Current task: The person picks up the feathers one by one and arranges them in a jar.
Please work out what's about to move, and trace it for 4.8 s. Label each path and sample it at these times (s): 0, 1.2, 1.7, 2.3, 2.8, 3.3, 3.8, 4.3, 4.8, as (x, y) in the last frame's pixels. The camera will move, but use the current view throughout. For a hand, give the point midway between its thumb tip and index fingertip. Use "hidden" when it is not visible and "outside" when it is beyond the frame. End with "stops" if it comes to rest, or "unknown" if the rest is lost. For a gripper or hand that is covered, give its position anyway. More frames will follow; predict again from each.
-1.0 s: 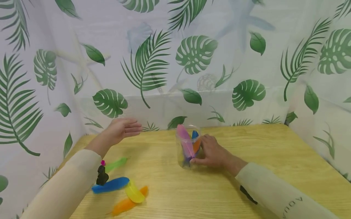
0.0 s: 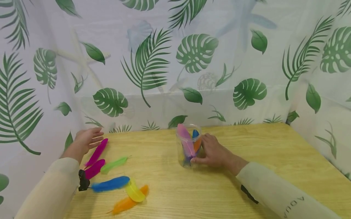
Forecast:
magenta feather: (97, 153) (94, 149) (92, 145) (100, 143) (105, 142) (109, 139) (117, 138) (119, 135) (127, 133)
left hand: (113, 126) (105, 149) (105, 143) (115, 136) (120, 135) (125, 133) (130, 131) (134, 129) (140, 127)

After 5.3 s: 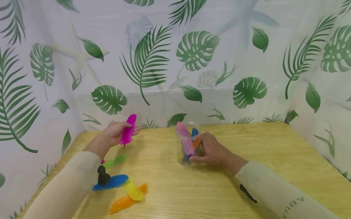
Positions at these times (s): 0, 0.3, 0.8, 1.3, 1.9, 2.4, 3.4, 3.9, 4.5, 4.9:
magenta feather: (128, 130) (133, 128) (141, 125) (156, 117) (171, 108) (184, 133) (187, 139) stops
left hand: (141, 121) (145, 120) (153, 116) (165, 108) (175, 98) (181, 102) (196, 118) (189, 118) (187, 117) (171, 117)

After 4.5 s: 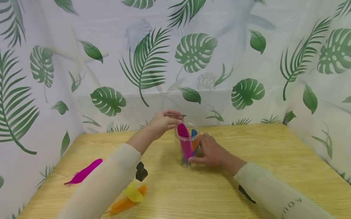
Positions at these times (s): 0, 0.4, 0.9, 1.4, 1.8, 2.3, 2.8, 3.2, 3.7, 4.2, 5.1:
magenta feather: (86, 172) (86, 172) (86, 172) (86, 172) (86, 172) (86, 172) (84, 172) (84, 165) (93, 149) (102, 146) (121, 135)
left hand: (186, 118) (170, 118) (151, 123) (133, 128) (123, 136) (112, 157) (111, 156) (108, 148) (112, 135) (115, 132) (126, 120)

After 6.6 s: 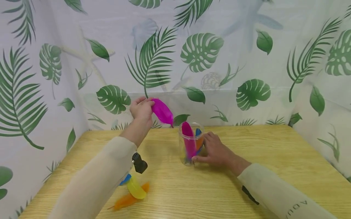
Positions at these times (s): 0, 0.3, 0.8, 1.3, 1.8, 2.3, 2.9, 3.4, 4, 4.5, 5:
magenta feather: (162, 111) (171, 110) (186, 127) (189, 135) (192, 136) stops
left hand: (158, 101) (166, 98) (180, 102) (188, 112) (193, 121) (188, 117) (165, 124) (159, 126) (153, 129) (146, 133) (141, 136)

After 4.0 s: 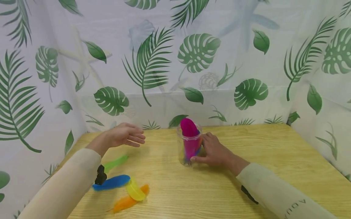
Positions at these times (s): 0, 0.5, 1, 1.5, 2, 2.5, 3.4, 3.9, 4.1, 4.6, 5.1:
light green feather: (116, 163) (116, 163) (116, 163) (116, 163) (116, 163) (115, 162) (111, 153) stops
left hand: (151, 130) (145, 134) (140, 137) (130, 144) (120, 156) (118, 157) (118, 154) (116, 154) (115, 153) (118, 150) (120, 142)

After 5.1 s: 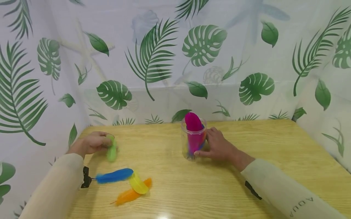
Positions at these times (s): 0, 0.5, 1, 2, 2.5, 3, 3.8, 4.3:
light green feather: (112, 148) (113, 145) (116, 144) (125, 142) (129, 141) (135, 140) (152, 130) (160, 124)
left hand: (124, 137) (127, 136) (130, 135) (139, 133) (144, 131) (149, 129) (161, 119) (168, 112)

